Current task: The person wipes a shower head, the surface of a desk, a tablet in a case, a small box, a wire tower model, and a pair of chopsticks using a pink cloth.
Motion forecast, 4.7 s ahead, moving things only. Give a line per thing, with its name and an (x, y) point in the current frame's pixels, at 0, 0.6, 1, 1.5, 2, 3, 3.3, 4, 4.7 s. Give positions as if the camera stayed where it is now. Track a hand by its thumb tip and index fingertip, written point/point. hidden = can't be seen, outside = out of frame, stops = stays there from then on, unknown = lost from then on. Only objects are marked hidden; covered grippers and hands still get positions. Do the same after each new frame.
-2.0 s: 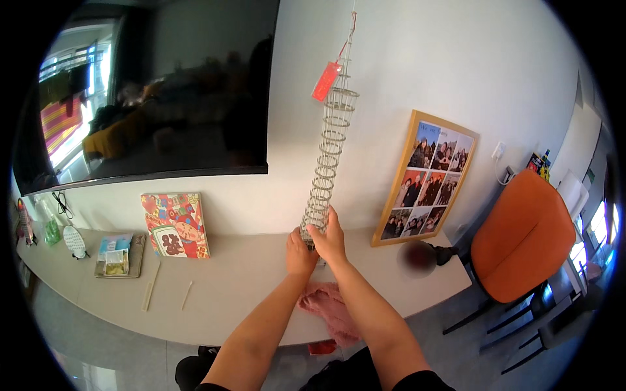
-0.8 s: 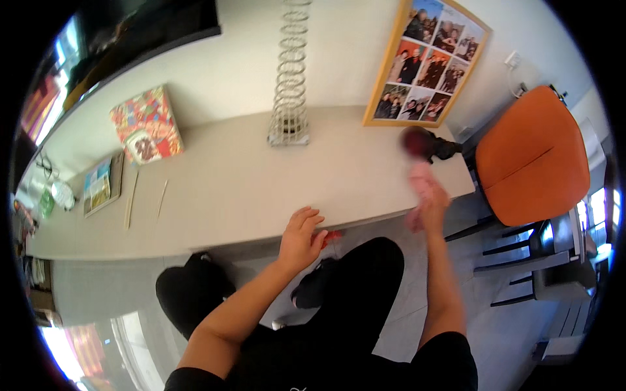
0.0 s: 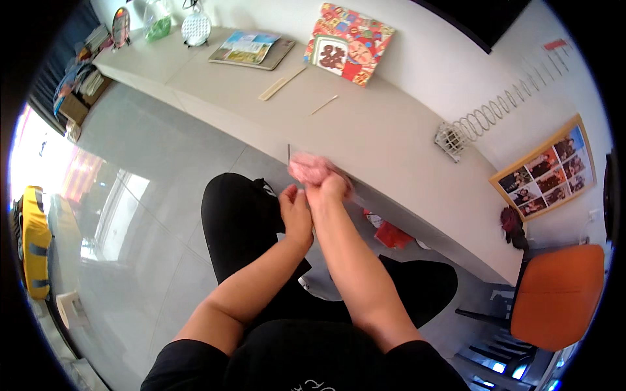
pink cloth: (313, 171) (411, 223) (328, 171) (326, 178) (285, 144) (363, 189) (343, 177) (352, 195) (395, 207)
left hand: (301, 191)/(296, 185) (312, 196)/(311, 194) (320, 168)/(318, 164) (323, 181)/(317, 178) (295, 151)/(283, 151) (381, 196)/(375, 191) (361, 185)/(357, 179) (340, 196)/(342, 189) (414, 214)/(407, 199)
right hand: (327, 163)/(320, 153) (407, 211)/(399, 209) (323, 191)/(317, 181) (362, 178)/(354, 155) (366, 196)/(360, 169) (437, 184)/(437, 163) (420, 196)/(420, 172) (395, 196)/(398, 170) (402, 203)/(403, 178)

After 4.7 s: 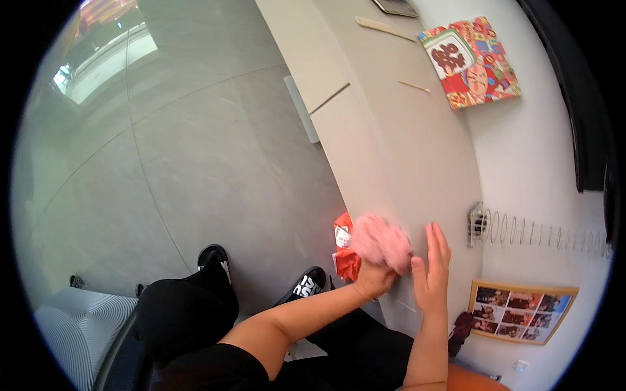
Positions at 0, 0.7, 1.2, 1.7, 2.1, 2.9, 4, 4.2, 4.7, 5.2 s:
pink cloth: (379, 242) (385, 275) (404, 326) (414, 330) (367, 288) (411, 349) (384, 328) (377, 308) (407, 233) (401, 231)
left hand: (398, 266)/(404, 247) (394, 286)/(390, 270) (414, 337)/(416, 324) (414, 346)/(422, 338) (392, 311)/(387, 300) (410, 350)/(415, 336) (349, 302)/(349, 295) (360, 291)/(361, 287) (352, 222)/(353, 209) (354, 172)/(339, 160)
right hand: (414, 256)/(429, 228) (447, 323)/(457, 300) (438, 346)/(448, 329) (435, 356)/(441, 342) (445, 361)/(451, 347) (434, 364)/(433, 349) (400, 322)/(400, 311) (391, 306)/(387, 294) (400, 260)/(401, 250) (411, 254)/(414, 235)

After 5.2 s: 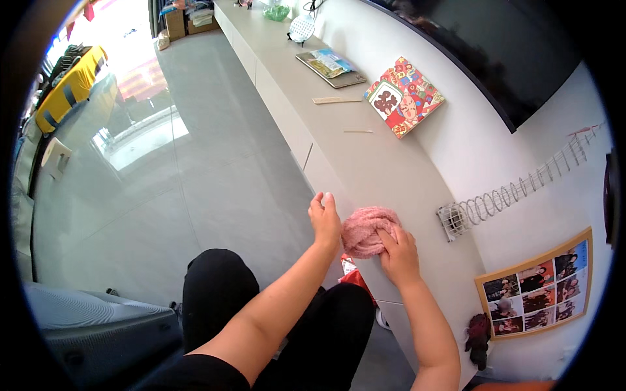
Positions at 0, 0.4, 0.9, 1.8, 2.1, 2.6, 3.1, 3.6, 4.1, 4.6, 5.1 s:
pink cloth: (369, 231) (325, 162) (404, 173) (398, 194) (380, 173) (405, 192) (390, 184) (351, 151) (288, 94) (280, 98) (265, 58)
cotton swab: (358, 131) (358, 131) (358, 131) (358, 131) (358, 131) (358, 131) (345, 116) (289, 105) (262, 131) (255, 94) (240, 96)
left hand: (327, 195)/(321, 193) (312, 179)/(312, 178) (309, 175)/(312, 176) (289, 159)/(300, 162) (288, 161)/(299, 163) (340, 134)/(334, 124) (341, 119)/(340, 122) (288, 112)/(289, 107) (261, 133)/(261, 129) (256, 97)/(256, 94) (242, 98)/(242, 96)
right hand: (384, 249)/(380, 232) (336, 181)/(333, 165) (406, 176)/(413, 178) (403, 204)/(404, 192) (384, 187)/(384, 172) (414, 200)/(417, 187) (393, 191)/(401, 188) (355, 161)/(358, 150) (294, 106)/(288, 96) (286, 105)/(285, 96) (262, 67)/(271, 59)

